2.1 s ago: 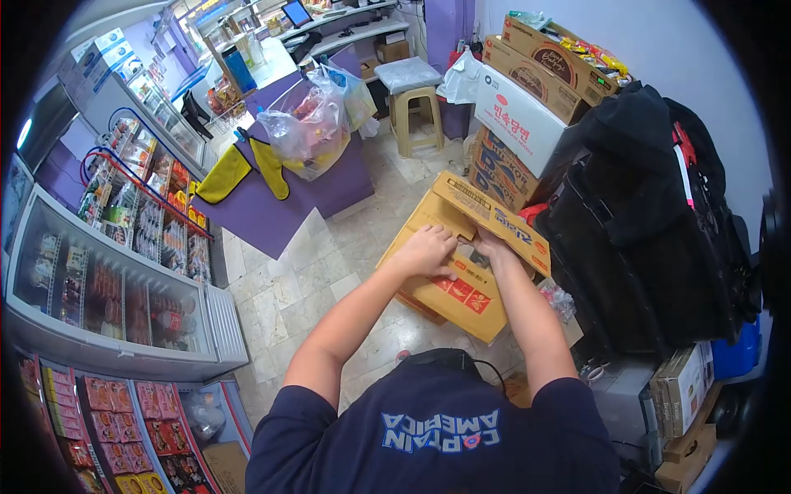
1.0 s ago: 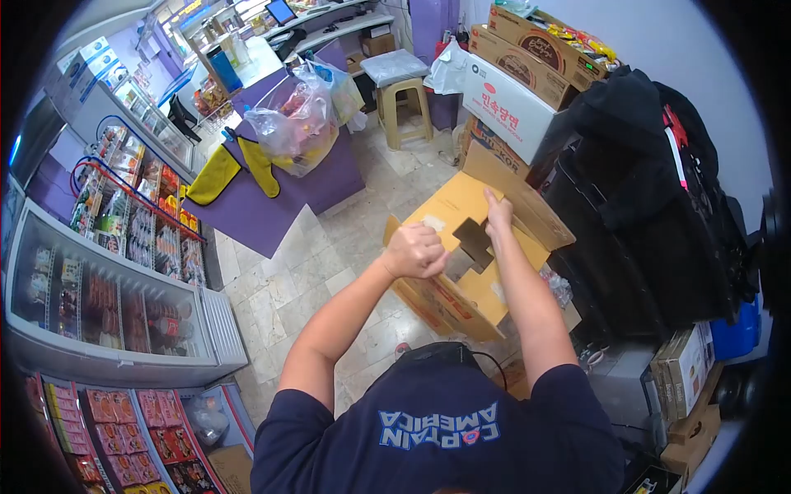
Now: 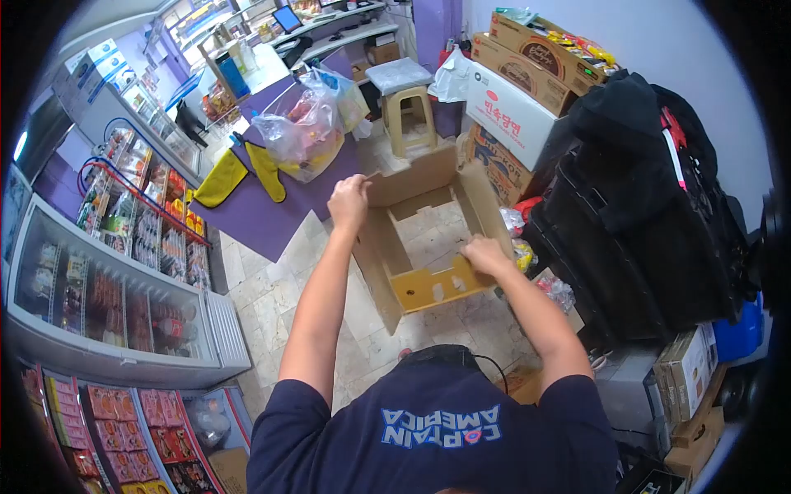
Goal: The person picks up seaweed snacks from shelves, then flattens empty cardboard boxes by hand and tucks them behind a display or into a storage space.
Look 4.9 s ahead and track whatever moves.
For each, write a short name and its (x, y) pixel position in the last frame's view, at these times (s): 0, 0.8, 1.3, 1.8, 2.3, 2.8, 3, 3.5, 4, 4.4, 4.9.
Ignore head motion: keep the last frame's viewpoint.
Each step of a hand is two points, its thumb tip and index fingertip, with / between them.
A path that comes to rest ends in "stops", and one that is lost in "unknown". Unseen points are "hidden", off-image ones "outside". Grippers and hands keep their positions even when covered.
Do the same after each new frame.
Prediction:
yellow cardboard ramen box with blue lettering: (430, 237) (361, 258) (356, 224) (329, 220) (304, 207) (282, 227) (280, 224) (283, 222) (274, 221) (275, 215) (271, 241)
left hand: (367, 182)/(363, 180) (260, 226)/(262, 227) (297, 255)/(289, 241) (239, 229)/(235, 222) (247, 270)/(237, 257) (221, 299)/(206, 292) (217, 301)/(202, 297) (221, 309)/(205, 312) (220, 306)/(202, 309) (225, 308)/(209, 316) (268, 241)/(257, 257)
right hand: (473, 257)/(473, 258) (482, 188)/(484, 176) (463, 109)/(468, 96) (437, 189)/(443, 170) (406, 157)/(410, 139) (364, 151)/(363, 137) (360, 158)/(357, 146) (345, 160)/(340, 150) (339, 167)/(333, 157) (337, 162)/(331, 152) (301, 186)/(295, 179)

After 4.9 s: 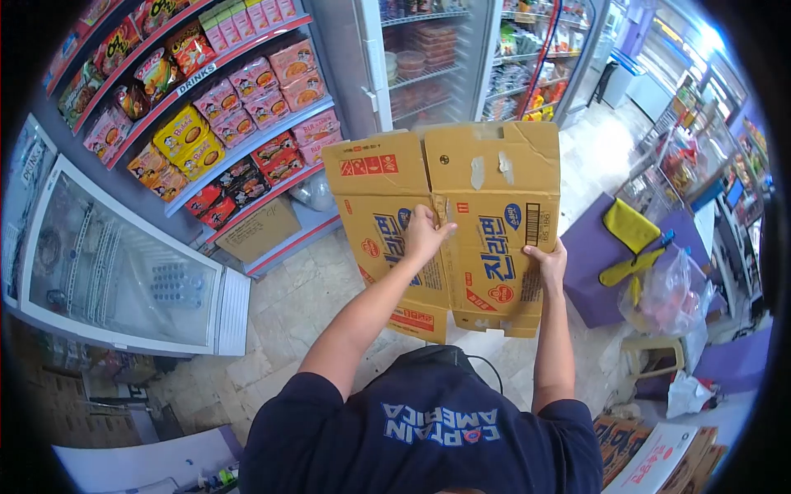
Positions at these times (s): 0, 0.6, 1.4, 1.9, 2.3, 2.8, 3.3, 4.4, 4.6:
yellow cardboard ramen box with blue lettering: (451, 228) (458, 188) (465, 165) (465, 161) (461, 151) (464, 149) (460, 145) (445, 212) (427, 204)
left hand: (450, 225)/(429, 216) (461, 202)/(461, 187) (494, 223)/(487, 190) (472, 185)/(468, 174) (472, 176)/(473, 171) (471, 175)/(494, 168) (470, 169)/(498, 162) (365, 246)/(363, 235) (350, 238)/(348, 228)
right hand: (528, 246)/(536, 235) (532, 239)/(541, 228) (533, 234)/(544, 224) (534, 235)/(546, 226) (535, 231)/(545, 221) (536, 231)/(548, 222) (534, 228)/(545, 219) (490, 223)/(502, 219) (459, 210)/(473, 208)

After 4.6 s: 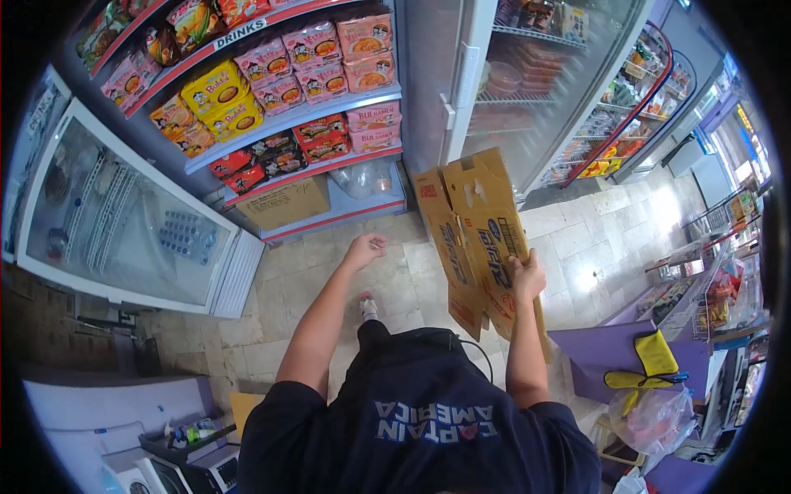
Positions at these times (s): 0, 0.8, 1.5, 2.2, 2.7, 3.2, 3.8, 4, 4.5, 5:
yellow cardboard ramen box with blue lettering: (480, 241) (437, 185) (426, 166) (411, 140) (416, 145) (419, 149) (415, 147) (414, 143) (415, 161) (418, 171)
left hand: (383, 254)/(384, 241) (405, 139)/(415, 128) (422, 137)/(429, 136) (404, 111)/(410, 111) (410, 114)/(417, 114) (412, 116)/(416, 114) (405, 119)/(410, 116) (408, 118)/(410, 116) (386, 149)/(393, 146) (390, 184)/(389, 177)
right hand: (513, 259)/(528, 261) (477, 244)/(487, 245) (438, 240)/(447, 241) (418, 201)/(429, 191) (429, 205)/(435, 199) (441, 208)/(446, 201) (427, 207)/(433, 201) (420, 196)/(428, 193) (410, 208)/(425, 214) (415, 210)/(421, 219)

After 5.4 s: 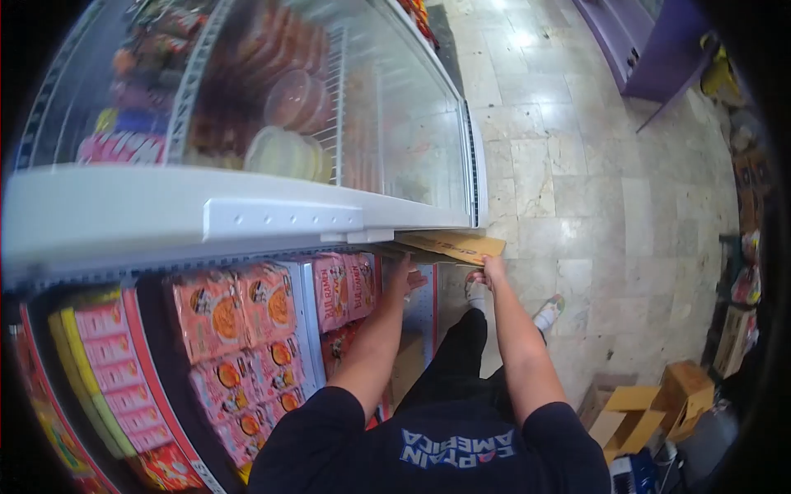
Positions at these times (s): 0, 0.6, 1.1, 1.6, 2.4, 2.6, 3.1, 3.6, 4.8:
yellow cardboard ramen box with red lettering: (686, 398) (686, 398) (686, 398) (686, 398) (686, 398) (686, 398) (686, 398) (650, 422) hidden
left hand: (405, 253)/(413, 263) (380, 252)/(379, 245) (422, 266)/(427, 267) (508, 332)/(513, 327) (655, 387)/(654, 383) (686, 398)/(684, 395) (689, 428)/(688, 422) (686, 423)/(684, 418) unknown
right hand: (482, 254)/(480, 255) (444, 245)/(447, 250) (487, 275)/(498, 269) (530, 385)/(530, 383) (618, 440)/(617, 438) (630, 448)/(630, 451) (651, 444)/(646, 450) (660, 442)/(658, 440) unknown

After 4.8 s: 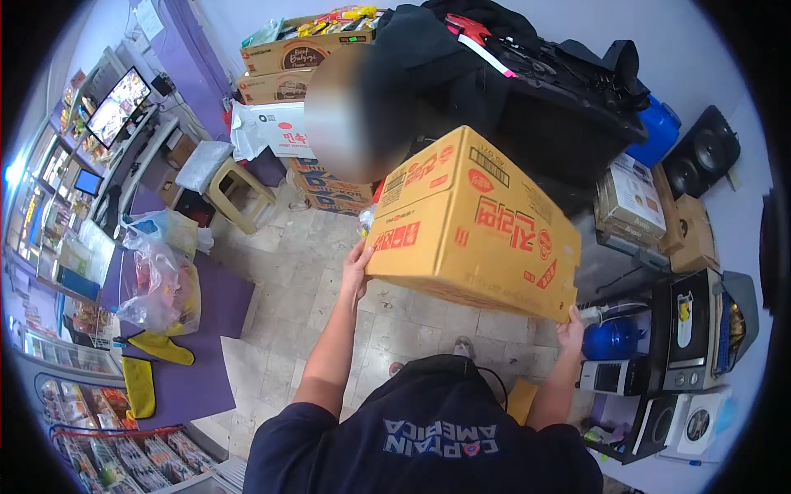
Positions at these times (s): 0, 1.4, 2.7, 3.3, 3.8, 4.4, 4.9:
yellow cardboard ramen box with red lettering: (472, 225) (495, 230) (487, 253) stops
left hand: (371, 247)/(369, 238) (466, 230)/(454, 226) (473, 255)/(449, 239) (482, 253)/(456, 232) (490, 245)/(495, 220) (493, 230)/(497, 200) (490, 233)/(492, 201)
right hand: (572, 306)/(568, 299) (518, 237)/(520, 220) (505, 253)/(502, 241) (505, 247)/(501, 226) (512, 244)/(507, 225) (518, 248)/(513, 251) (520, 248)/(513, 251)

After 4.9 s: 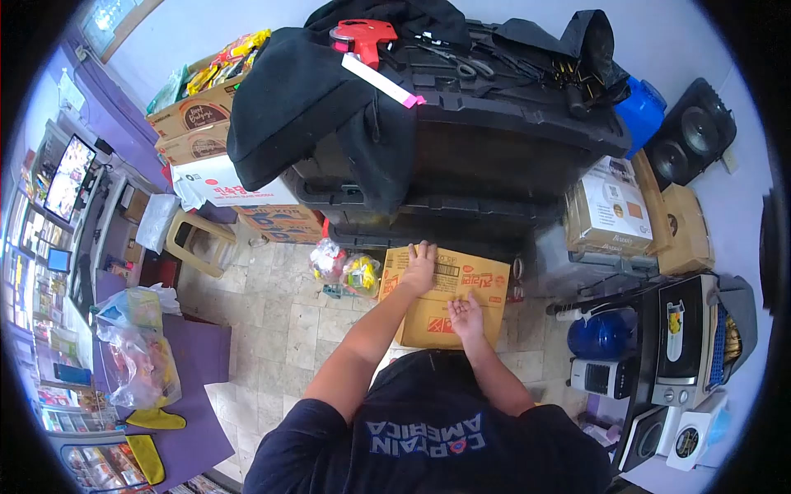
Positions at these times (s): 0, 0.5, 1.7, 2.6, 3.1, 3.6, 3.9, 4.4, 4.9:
yellow cardboard ramen box with red lettering: (445, 294) (451, 301) (447, 308) (464, 318) (507, 321) (494, 332) (484, 339) (460, 326) (469, 323)
left hand: (433, 283)/(431, 244) (433, 294)/(428, 257) (414, 296)/(414, 262) (421, 301)/(420, 283) (456, 333)/(455, 316) (450, 320)/(432, 284) (445, 320)/(424, 271) (444, 321)/(448, 267) (455, 316)/(460, 258)
right hand: (471, 293)/(464, 298) (462, 263)/(459, 275) (473, 311)/(468, 313) (485, 296)/(482, 292) (488, 325)/(492, 311) (482, 358)/(482, 339) (476, 369)/(473, 348) (459, 354)/(453, 330) (454, 352)/(462, 336)

